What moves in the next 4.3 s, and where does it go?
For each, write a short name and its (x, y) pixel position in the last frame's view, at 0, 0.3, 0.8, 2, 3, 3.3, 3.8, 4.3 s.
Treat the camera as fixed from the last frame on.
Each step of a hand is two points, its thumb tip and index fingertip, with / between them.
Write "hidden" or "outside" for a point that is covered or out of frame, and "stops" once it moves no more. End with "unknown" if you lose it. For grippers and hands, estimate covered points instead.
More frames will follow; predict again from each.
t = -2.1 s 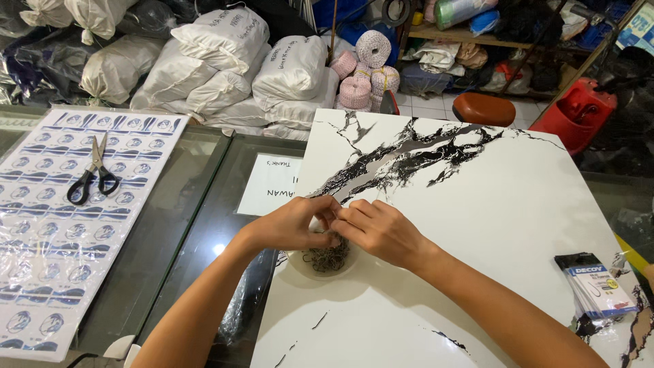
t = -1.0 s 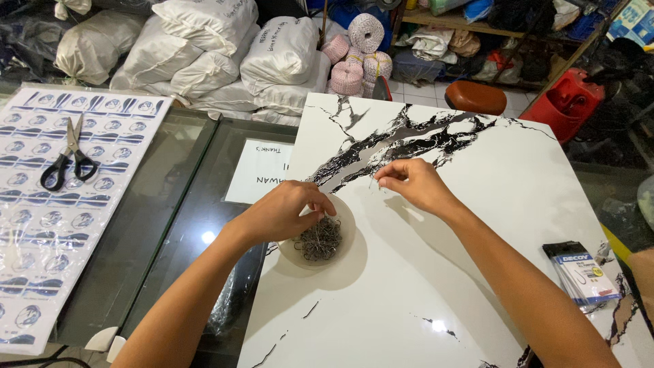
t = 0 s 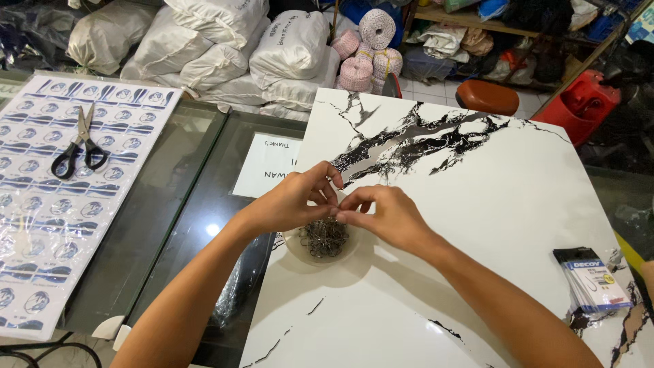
metal fishing hook: hidden (339, 211) (341, 204) (384, 210) (382, 170) (388, 167) hidden hidden
metal fishing hook: hidden hidden hidden (377, 226) (377, 226) (377, 226) (373, 229) (399, 220)
left hand: (333, 213)/(340, 188) (335, 222)/(346, 196) (339, 225)/(345, 212) (331, 206)/(341, 203) (331, 206)/(340, 203) (331, 206)/(340, 204) (332, 205)/(342, 202) (367, 220)/(380, 207)
right hand: (339, 214)/(339, 208) (344, 216)/(343, 210) (347, 207)/(348, 208) (394, 216)/(391, 214) (387, 168)/(385, 165) (390, 163)/(388, 161) (381, 232)/(380, 225) (400, 217)/(398, 216)

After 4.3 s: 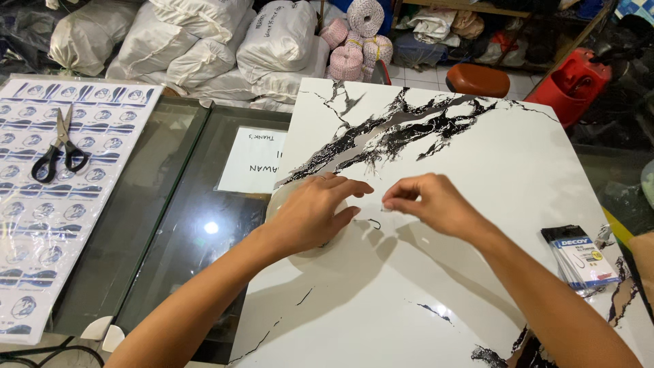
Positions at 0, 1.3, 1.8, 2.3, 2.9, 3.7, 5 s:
small bunch of fishing hooks: (371, 162) (371, 162) (371, 162) (371, 162) (371, 162) (373, 160) (371, 176)
metal fishing hook: (384, 208) (374, 152) (372, 155) hidden hidden hidden hidden
left hand: (352, 209)/(364, 194) (357, 161)/(359, 164) (343, 167)/(348, 164) (343, 167)/(350, 164) (354, 156)/(363, 155) (353, 157)/(377, 153) (345, 178)/(363, 175)
right hand: (386, 205)/(384, 204) (381, 148)/(382, 139) (375, 157)/(374, 147) (389, 163)/(381, 159) (384, 222)/(384, 216) (383, 158)/(377, 155) (384, 172)/(366, 168)

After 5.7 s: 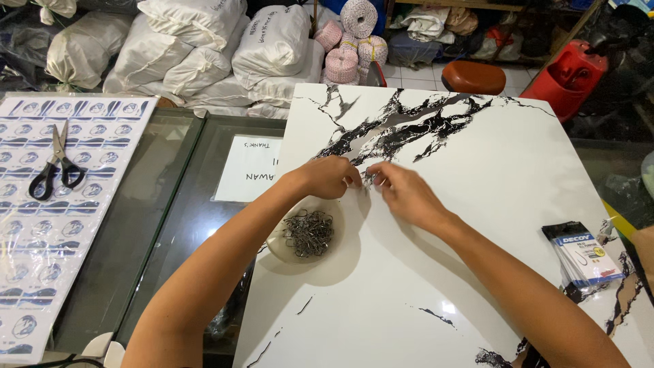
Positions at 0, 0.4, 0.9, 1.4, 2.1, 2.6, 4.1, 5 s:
metal fishing hook: hidden hidden hidden hidden hidden hidden (379, 198) (408, 196)
left hand: (341, 184)/(361, 186) (339, 185)/(362, 187) (339, 189)/(362, 196) (304, 194)/(314, 189) (291, 190)/(310, 192) (290, 190)/(307, 193) (378, 213)/(389, 176) (349, 190)/(365, 179)
right hand: (386, 193)/(369, 174) (377, 181)/(363, 173) (374, 193)/(364, 187) (319, 230)/(313, 229) (308, 228)/(301, 220) (306, 216)/(296, 214) (382, 201)/(379, 187) (409, 190)/(406, 179)

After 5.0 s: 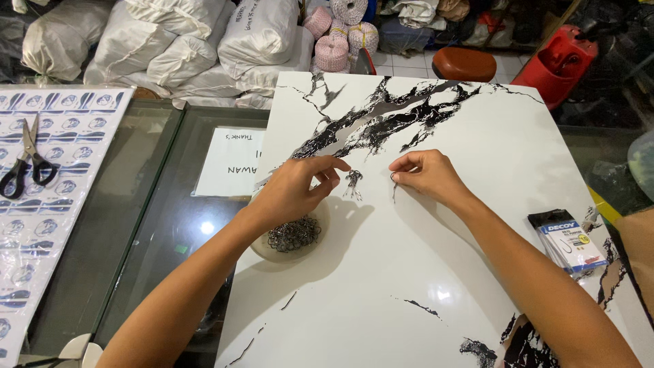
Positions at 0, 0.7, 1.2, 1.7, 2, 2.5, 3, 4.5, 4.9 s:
metal fishing hook: hidden hidden hidden hidden hidden hidden hidden (337, 182) (414, 189)
left hand: (332, 183)/(348, 171) (333, 183)/(349, 170) (328, 174)/(344, 161) (285, 188)/(296, 181) (282, 184)/(297, 179) (291, 212)/(304, 204) (293, 217)/(294, 204) (339, 200)/(344, 195) (416, 200)/(405, 213)
right hand: (395, 180)/(393, 169) (394, 186)/(389, 172) (392, 176)/(383, 160) (279, 234)/(282, 218) (296, 218)/(292, 212) (304, 203)/(295, 199) (307, 208)/(299, 204) (345, 181)/(338, 178) (417, 198)/(409, 194)

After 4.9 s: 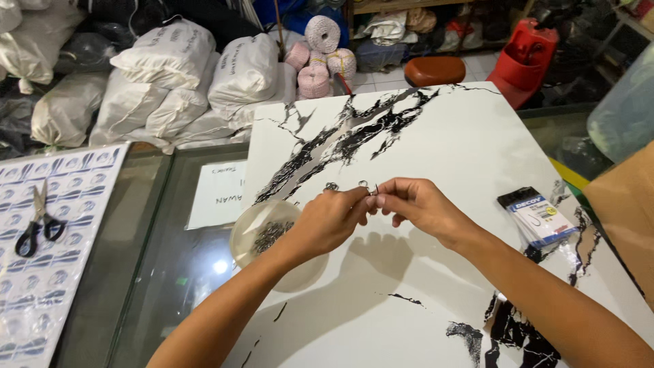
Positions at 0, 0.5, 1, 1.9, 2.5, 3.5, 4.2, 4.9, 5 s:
metal fishing hook: (373, 190) (391, 216) (388, 205) (372, 204) (387, 191) (367, 182) (371, 191) stops
left hand: (372, 199)/(368, 213) (384, 223)/(371, 233) (366, 218)/(353, 230) (361, 212)/(348, 223) (351, 220)/(347, 234) (348, 229)/(343, 234) stops
right hand: (378, 198)/(373, 196) (389, 213)/(386, 213) (391, 204)/(393, 202) (376, 209)/(371, 206) (388, 200)/(385, 190) (376, 181)/(368, 182) (380, 188)/(373, 193) (372, 186)/(361, 186) (380, 193)/(375, 194)

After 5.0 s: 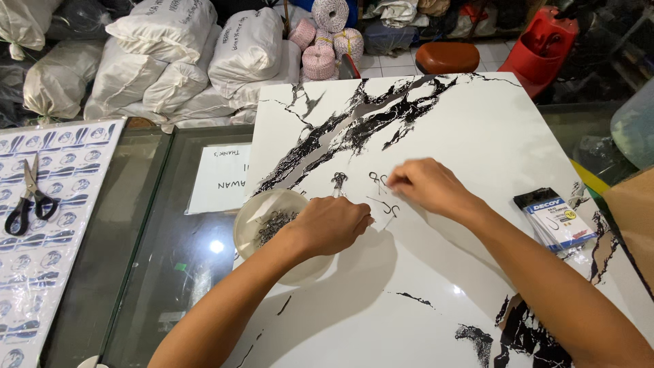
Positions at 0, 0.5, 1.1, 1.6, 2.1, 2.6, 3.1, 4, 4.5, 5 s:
metal fishing hook: (392, 213) (400, 218) (399, 204) (379, 177) hidden hidden hidden hidden hidden hidden
metal fishing hook: (382, 204) (382, 204) (382, 204) (382, 204) (386, 204) (384, 215) (386, 209) (377, 172) hidden hidden
left hand: (362, 219)/(356, 223) (361, 216)/(355, 223) (359, 216)/(355, 219) (361, 214)/(356, 220) (353, 201)/(348, 211) (347, 192)/(341, 203) (348, 192)/(342, 204) (346, 193)/(341, 205) (356, 185)/(350, 195) (363, 193)/(361, 195)
right hand: (395, 184)/(389, 184) (409, 216)/(408, 215) (397, 201)/(399, 198) (379, 171)/(379, 168) (395, 212)/(395, 210) (388, 216)/(393, 214) (394, 209)/(401, 210) (383, 170)/(375, 171) (371, 194)/(362, 184) (375, 197)/(371, 186)

